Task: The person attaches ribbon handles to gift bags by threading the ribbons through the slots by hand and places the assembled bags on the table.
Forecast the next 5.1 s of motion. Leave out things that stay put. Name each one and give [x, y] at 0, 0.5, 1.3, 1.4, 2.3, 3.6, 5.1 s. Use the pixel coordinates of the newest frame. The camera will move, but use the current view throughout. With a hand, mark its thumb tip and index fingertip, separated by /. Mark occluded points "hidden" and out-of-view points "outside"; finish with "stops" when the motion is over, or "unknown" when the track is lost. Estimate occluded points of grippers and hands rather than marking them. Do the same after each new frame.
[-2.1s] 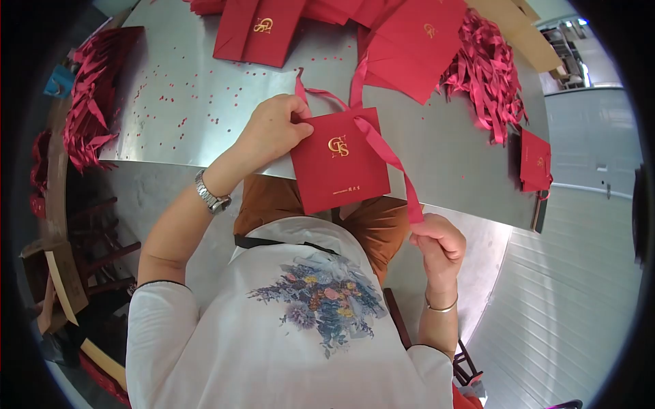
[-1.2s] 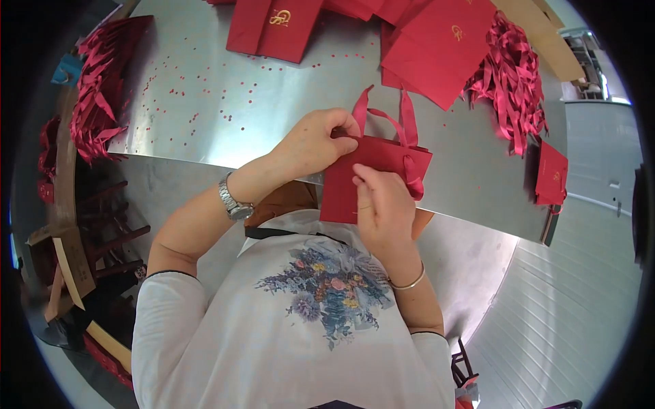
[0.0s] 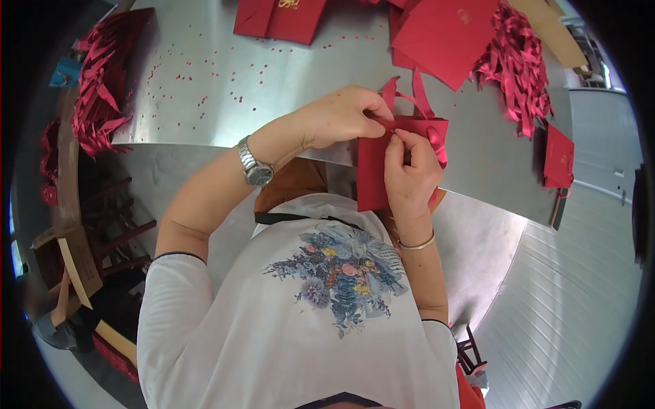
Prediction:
red gift bag with gold logo: [397, 164] [467, 167] [472, 186] [470, 184] [458, 177] stops
pink satin ribbon: [438, 145] [510, 170] [507, 178] [496, 155] [492, 171] hidden [491, 170]
left hand: [379, 131]/[385, 125] [459, 132]/[464, 121] [478, 152]/[479, 147] [472, 152]/[474, 147] [454, 145]/[456, 141] [458, 141]/[455, 141] [453, 141]/[451, 141]
right hand: [393, 137]/[398, 133] [474, 148]/[481, 147] [487, 165]/[489, 163] [482, 158]/[483, 157] [470, 154]/[469, 152] unknown

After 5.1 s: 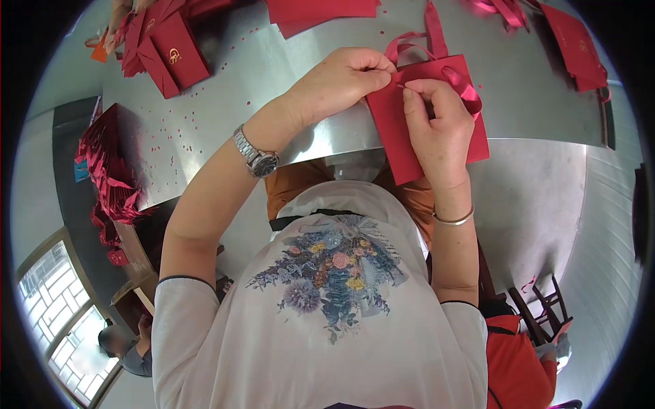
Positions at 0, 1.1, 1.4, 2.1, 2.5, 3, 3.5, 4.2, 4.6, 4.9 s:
red gift bag with gold logo: [426, 119] [429, 115] [428, 117] [429, 115] [427, 111] [436, 80] [402, 107] [339, 118] [347, 117] [325, 117]
pink satin ribbon: [464, 90] [460, 84] [460, 90] [460, 87] [454, 83] [445, 58] [437, 69] [347, 70] [316, 73] [328, 106]
left hand: [388, 78]/[393, 78] [387, 88]/[393, 76] [385, 88]/[390, 83] [388, 85]/[393, 77] [381, 85]/[387, 77] [374, 86]/[383, 76] [349, 76]/[361, 71] [290, 118]/[290, 114] [245, 85]/[251, 83] [250, 79]/[254, 75]
right hand: [409, 91]/[414, 88] [413, 95]/[416, 92] [407, 91]/[413, 91] [401, 89]/[408, 91] [397, 84]/[403, 89] [389, 75]/[396, 70] [361, 99]/[375, 86] [303, 128]/[304, 114] [311, 118]/[312, 110] [323, 128]/[316, 77]

